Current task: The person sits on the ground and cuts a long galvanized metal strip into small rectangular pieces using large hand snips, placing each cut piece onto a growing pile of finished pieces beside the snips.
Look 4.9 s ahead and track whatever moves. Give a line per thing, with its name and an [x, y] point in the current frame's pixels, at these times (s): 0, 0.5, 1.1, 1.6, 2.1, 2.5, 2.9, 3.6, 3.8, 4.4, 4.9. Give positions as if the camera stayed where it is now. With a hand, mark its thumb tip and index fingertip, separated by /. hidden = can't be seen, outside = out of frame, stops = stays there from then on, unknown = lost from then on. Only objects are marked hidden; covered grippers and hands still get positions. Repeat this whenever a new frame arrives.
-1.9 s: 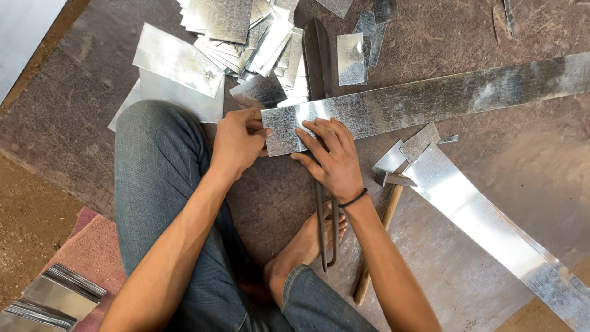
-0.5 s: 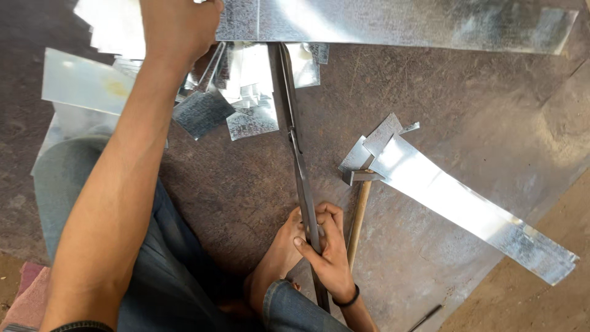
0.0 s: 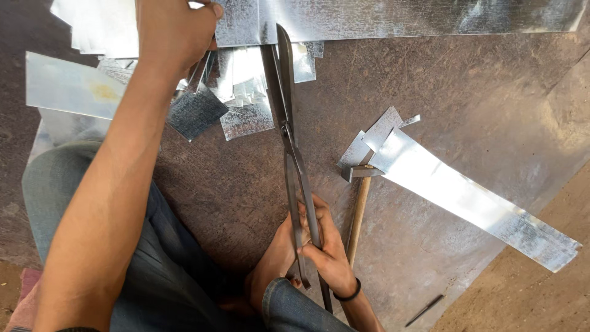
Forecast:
large metal hand snips: [289, 138] [287, 127] [279, 130] [243, 131] [243, 131] [243, 131] [243, 131] [298, 171] [296, 175] [286, 131] [282, 131]
long galvanized metal strip: [401, 17] [404, 40] [381, 53] [421, 27] [388, 89] [384, 94] [383, 92] [390, 24] [387, 30] [398, 48] [409, 47]
small rectangular metal template piece: [237, 23] [252, 51] [239, 51] [95, 15] [198, 103] [233, 133] [234, 132] [230, 23] [241, 40] [257, 61] [253, 65]
left hand: [218, 9]/[215, 10] [235, 46]/[229, 31] [209, 36]/[206, 45] outside [186, 115]/[180, 95] [221, 139]/[223, 123] [222, 138]/[223, 124] [204, 4]/[202, 12] [222, 32]/[214, 33] [239, 55]/[232, 42] [230, 54]/[230, 61]
right hand: [305, 249]/[302, 216] [302, 225]/[300, 197] [277, 192]/[288, 192] [319, 75]/[335, 11] [275, 153]/[281, 91] [253, 162]/[253, 131] [254, 158]/[255, 131] [315, 258]/[317, 235] [310, 274]/[311, 242] [300, 236]/[301, 210] [283, 190]/[287, 198]

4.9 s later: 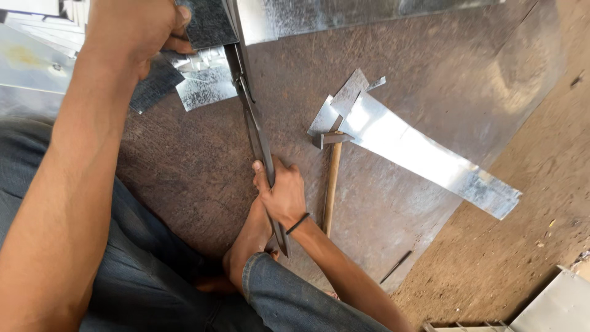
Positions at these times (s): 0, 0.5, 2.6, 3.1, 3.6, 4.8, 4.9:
large metal hand snips: [247, 100] [240, 97] [250, 109] [258, 119] [250, 91] [224, 60] [224, 60]
long galvanized metal strip: [373, 11] [373, 11] hidden outside outside outside outside
small rectangular metal template piece: [206, 24] outside hidden outside [202, 6] hidden hidden
left hand: [179, 11]/[179, 19] outside unknown
right hand: [255, 163]/[259, 172] [273, 94]/[292, 58] [268, 196]/[271, 177] [274, 224]/[273, 197] [278, 206]/[270, 159] [277, 73]/[288, 28] [278, 45]/outside

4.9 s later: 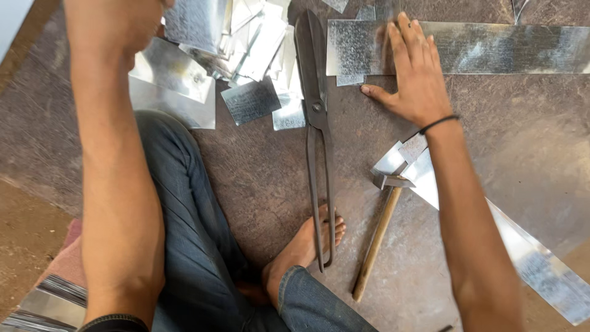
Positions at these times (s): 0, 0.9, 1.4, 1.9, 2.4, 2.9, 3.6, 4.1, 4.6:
large metal hand snips: [317, 118] [317, 118] [317, 118] [317, 118] [316, 120] [329, 141] [330, 125] [322, 132] [314, 81]
long galvanized metal strip: [461, 48] [404, 105] [403, 105] [405, 103] [410, 52] [370, 35] [413, 67] [356, 73] [356, 73]
small rectangular metal template piece: hidden [276, 129] [276, 130] [277, 131] [280, 40] [290, 30] [313, 62] [302, 68] [195, 17]
right hand: [360, 89]/[391, 28] [293, 161]/[303, 121] [290, 158]/[296, 129] [292, 158]/[299, 127] [303, 195]/[320, 180] [325, 248]/[330, 223] [329, 225]/[330, 187] [315, 188]/[317, 194] [366, 104]/[387, 61]

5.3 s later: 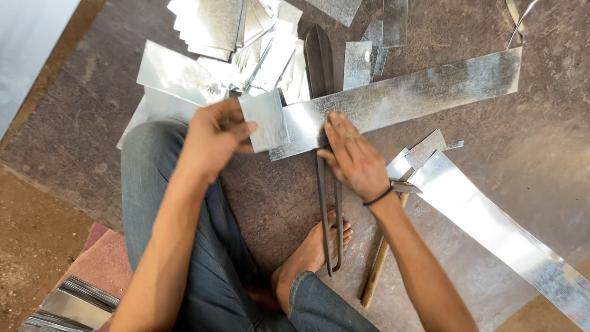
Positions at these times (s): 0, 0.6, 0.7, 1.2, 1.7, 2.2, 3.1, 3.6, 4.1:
large metal hand snips: [322, 92] [322, 92] [322, 92] [322, 92] [324, 128] [337, 146] [338, 132] [331, 132] [326, 136]
long galvanized metal strip: [396, 101] [393, 101] [392, 100] [392, 99] [401, 64] [414, 35] [429, 66] [439, 74] [446, 57]
small rectangular metal template piece: [265, 121] [280, 133] [280, 133] [281, 131] [289, 62] [297, 29] [322, 66] [318, 70] hidden
left hand: [254, 120]/[253, 105] [270, 138]/[270, 123] [271, 136]/[272, 122] [270, 135]/[272, 123] [272, 61]/[268, 41] [280, 4]/[280, 20] [307, 57]/[301, 63] [302, 52]/[301, 62] unknown
right hand: [316, 152]/[327, 122] [299, 158]/[305, 139] [298, 156]/[304, 138] [298, 157]/[305, 137] [305, 198]/[329, 181] [328, 230]/[337, 225] [334, 209]/[342, 184] [326, 185]/[324, 193] [370, 102]/[394, 61]

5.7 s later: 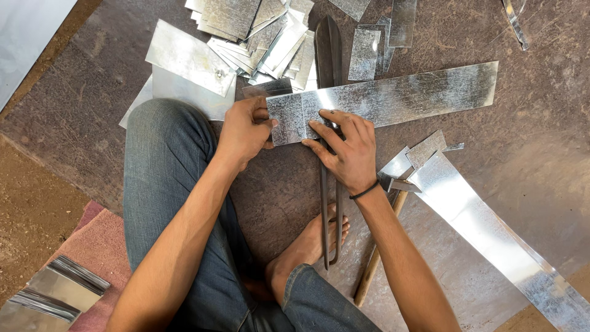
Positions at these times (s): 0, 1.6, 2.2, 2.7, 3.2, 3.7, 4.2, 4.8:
large metal hand snips: [329, 138] [343, 136] [343, 106] [344, 94] [340, 107] [330, 100] stops
long galvanized metal strip: [383, 101] hidden [403, 50] [401, 49] [401, 51] [401, 51] [436, 49] [376, 121]
small rectangular metal template piece: [286, 119] hidden [317, 50] [317, 51] [278, 36] [231, 18] outside [277, 124]
right hand: [305, 143]/[313, 123] [333, 235]/[335, 209] [339, 208]/[342, 191] [342, 197]/[347, 177] [328, 168]/[330, 177] [379, 108]/[401, 77] [412, 65]/[425, 38] [338, 153]/[345, 127]

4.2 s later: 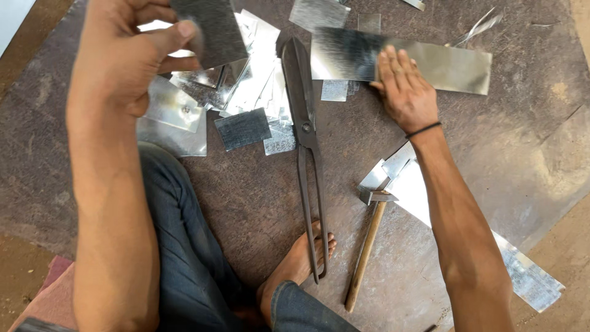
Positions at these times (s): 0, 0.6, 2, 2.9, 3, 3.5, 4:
large metal hand snips: [306, 136] [306, 136] [309, 142] [328, 150] [326, 151] [317, 150] [309, 157]
long galvanized metal strip: [401, 63] [351, 138] [354, 62] [383, 87] [381, 88] [383, 97] [391, 78]
small rectangular metal template piece: [210, 31] [253, 149] [266, 64] [298, 86] [299, 88] [292, 93] hidden
left hand: [187, 29]/[179, 4] [243, 150]/[243, 140] [249, 68]/[243, 47] [285, 73]/[273, 89] [285, 77]/[278, 89] [275, 73]/[268, 85] unknown
right hand: [380, 78]/[390, 52] [317, 171]/[322, 146] [293, 204]/[309, 189] [325, 245]/[322, 209] [322, 233]/[323, 200] [306, 201]/[310, 205] [344, 123]/[365, 79]

